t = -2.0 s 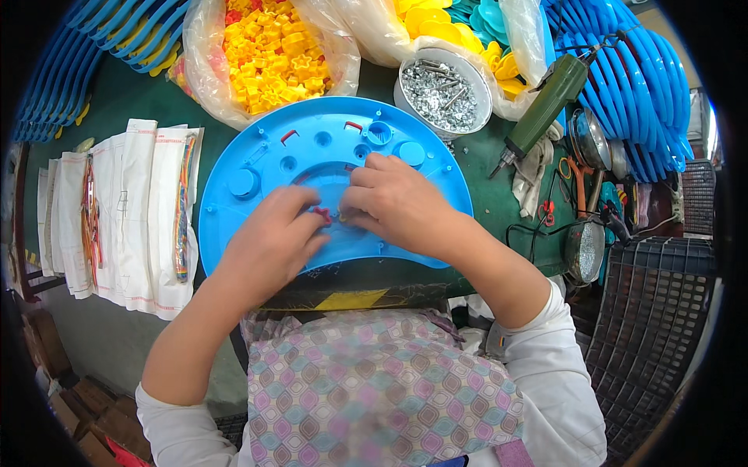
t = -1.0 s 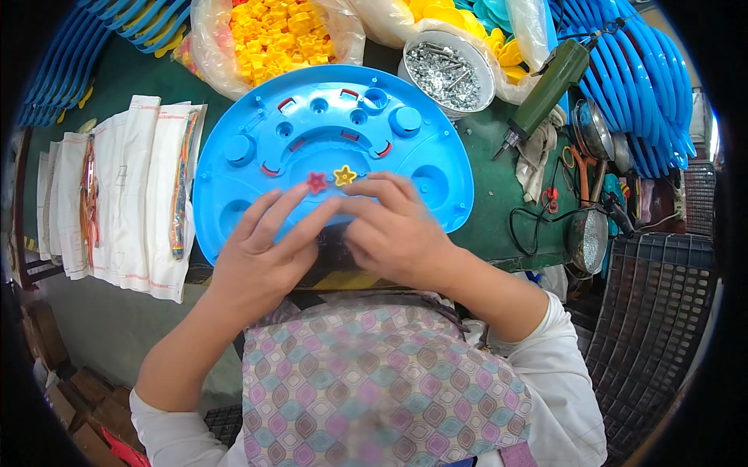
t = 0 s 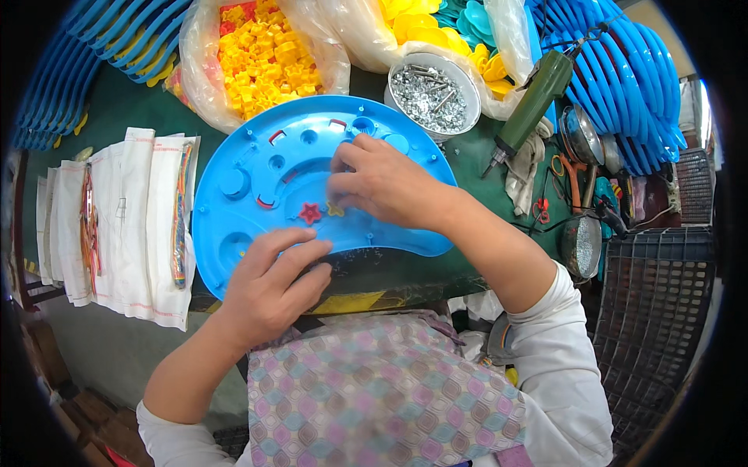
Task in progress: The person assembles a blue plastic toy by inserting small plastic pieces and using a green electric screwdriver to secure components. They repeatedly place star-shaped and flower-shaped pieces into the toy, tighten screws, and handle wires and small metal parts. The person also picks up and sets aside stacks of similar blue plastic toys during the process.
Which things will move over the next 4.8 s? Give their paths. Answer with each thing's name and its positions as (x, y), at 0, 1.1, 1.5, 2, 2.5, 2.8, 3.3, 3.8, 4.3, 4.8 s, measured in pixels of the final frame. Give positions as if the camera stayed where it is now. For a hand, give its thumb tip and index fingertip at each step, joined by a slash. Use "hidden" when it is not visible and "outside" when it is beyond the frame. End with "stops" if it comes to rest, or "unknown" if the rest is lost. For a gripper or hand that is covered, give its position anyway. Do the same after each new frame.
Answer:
multicolored wire bundle: (180, 216) (180, 216) (180, 216) (180, 216) (180, 216) (180, 216) (180, 216) (180, 216) (180, 216) (199, 224)
left hand: (315, 278)/(317, 271) (310, 236)/(309, 225) (300, 221)/(301, 211) (295, 221)/(297, 212) (295, 219)/(297, 208) (296, 215)/(295, 206) (298, 217)/(297, 207) (265, 206)/(262, 186) (167, 261)/(150, 255) (185, 266)/(157, 254)
right hand: (343, 206)/(340, 202) (337, 207)/(342, 196) (338, 206)/(338, 199) (340, 207)/(339, 187) (352, 211)/(353, 197) (350, 211)/(355, 198) (349, 209)/(354, 198) (355, 208)/(353, 194) (194, 194)/(188, 192) (209, 175)/(195, 179)

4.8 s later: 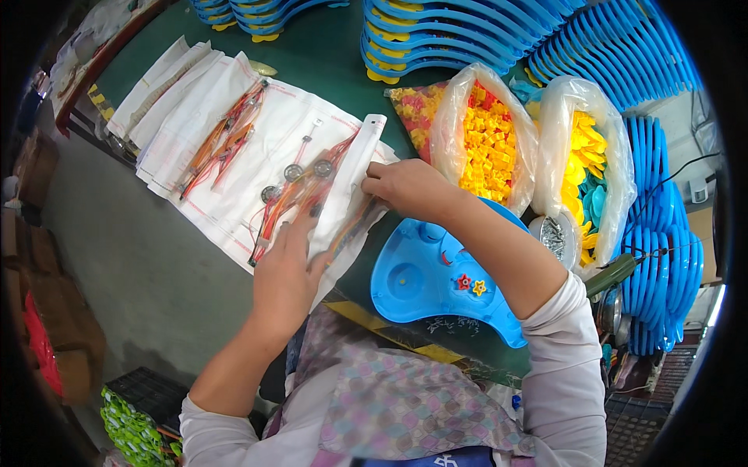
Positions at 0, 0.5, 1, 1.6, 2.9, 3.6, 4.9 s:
multicolored wire bundle: (353, 226) (370, 178) (357, 229) (324, 230) stops
white sheet holding red and orange wires: (304, 193) (311, 197) (308, 198) (281, 216) stops
folded white sheet with red wires: (220, 140) (220, 140) (220, 140) (215, 143) (204, 142) (213, 159) (207, 160)
folded white wrapping sheets: (167, 99) (167, 99) (167, 99) (167, 99) (167, 99) (167, 99) (191, 93)
left hand: (326, 254)/(310, 226) (327, 293)/(334, 267) (328, 298)/(330, 283) (188, 156)/(178, 129) (183, 136)/(178, 122) (219, 161)/(221, 138) (182, 122)/(171, 98)
right hand: (383, 195)/(368, 188) (414, 131)/(391, 122) (378, 186)/(369, 166) (265, 169)/(251, 140) (213, 168)/(208, 142) (237, 143)/(222, 124) (212, 175)/(215, 152)

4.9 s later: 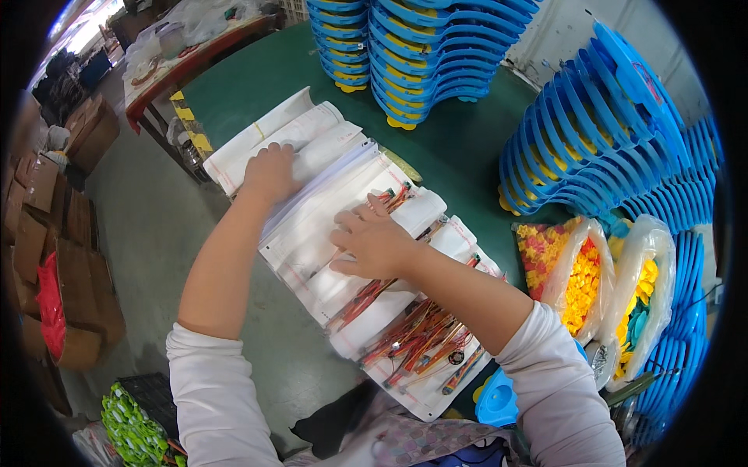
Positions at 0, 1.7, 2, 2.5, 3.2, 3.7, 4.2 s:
folded white wrapping sheets: (310, 158) (331, 219) (331, 216) (326, 205) (322, 171) (306, 174) (306, 174)
left hand: (295, 187)/(283, 154) (318, 207)/(309, 211) (318, 201)/(308, 205) (303, 217)/(291, 202) (281, 181)/(275, 152) (409, 362)/(416, 353) (386, 364)/(382, 362)
right hand: (335, 267)/(336, 240) (314, 237)/(330, 215) (314, 230)/(329, 210) (313, 230)/(327, 208) (446, 183)/(448, 171) (465, 313)/(464, 300) (478, 363)/(473, 364)

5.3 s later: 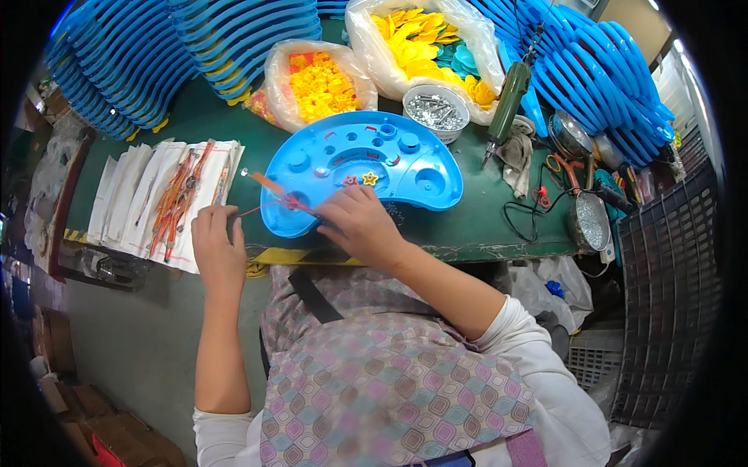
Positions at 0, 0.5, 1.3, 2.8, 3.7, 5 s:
green electric screwdriver: (508, 105) (508, 105) (534, 101) (433, 109) (465, 96) (424, 121)
wire harness with brown circuit board: (278, 194) (277, 178) (291, 171) (291, 171) (364, 175) (353, 187)
left hand: (236, 218)/(233, 208) (314, 225)/(313, 210) (342, 233)/(345, 220) (356, 210)/(353, 192) (358, 194)/(356, 180) (356, 200)/(358, 192)
right hand: (321, 232)/(317, 214) (394, 200)/(395, 175) (558, 103)/(532, 92) (508, 164)/(419, 87) (538, 128)/(457, 74) (416, 129)/(370, 115)

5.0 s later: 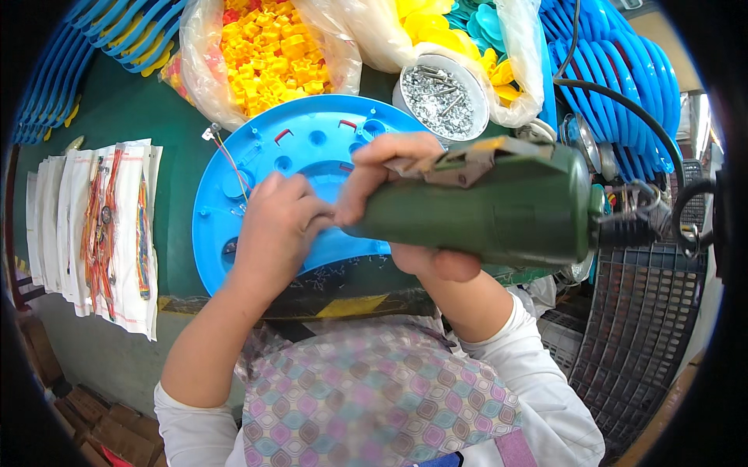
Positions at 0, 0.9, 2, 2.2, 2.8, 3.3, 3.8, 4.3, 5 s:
green electric screwdriver: (473, 208) (526, 281) (531, 219) (512, 205) (466, 268) (522, 267) (499, 318) (530, 316) (526, 292)
wire harness with brown circuit board: (321, 218) (339, 214) (266, 208) (266, 208) (341, 213) (335, 219) stops
left hand: (323, 222)/(326, 214) (330, 224)/(333, 202) (353, 225)/(349, 213) (352, 223)/(349, 213) (346, 225)/(343, 209) (343, 285)/(340, 274) (350, 290)/(346, 286) (363, 280)/(363, 272) (340, 268)/(336, 258)
right hand: (477, 278)/(360, 130) (547, 344)/(483, 223) (550, 310)/(457, 144) (529, 274)/(412, 140) (498, 323)/(369, 233) (594, 332)/(497, 201) (475, 362)/(455, 255) (545, 379)/(515, 258) (547, 307)/(494, 210)

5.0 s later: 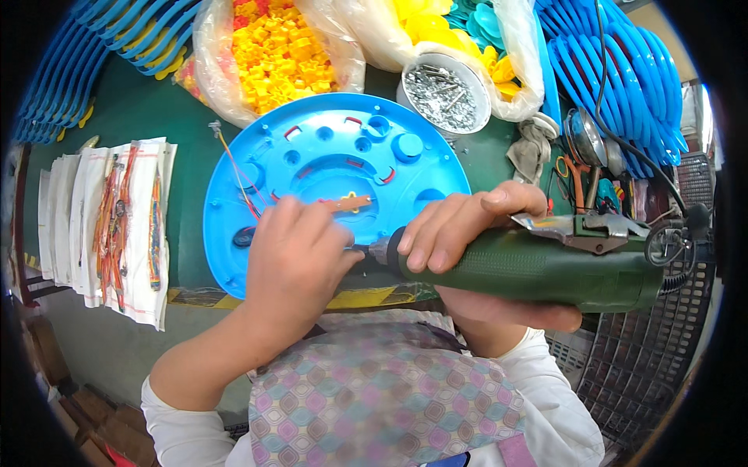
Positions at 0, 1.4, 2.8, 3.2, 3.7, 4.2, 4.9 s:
green electric screwdriver: (526, 265) (486, 166) (537, 175) (537, 174) (538, 176) (577, 188) (559, 156)
wire harness with brown circuit board: (339, 204) (325, 206) (338, 204) (337, 205) (339, 205) (342, 206) (319, 190)
left hand: (347, 258)/(342, 246) (301, 207)/(296, 194) (376, 130)/(376, 122) (360, 132)/(365, 119) (363, 137)/(368, 127) (365, 142)/(375, 127) (412, 184)/(429, 169)
right hand: (549, 282)/(488, 184) (592, 225)/(423, 73) (583, 207)/(507, 117) (575, 203)/(500, 125) (574, 204)/(499, 130) (615, 227)/(571, 141) (555, 152)/(534, 115)

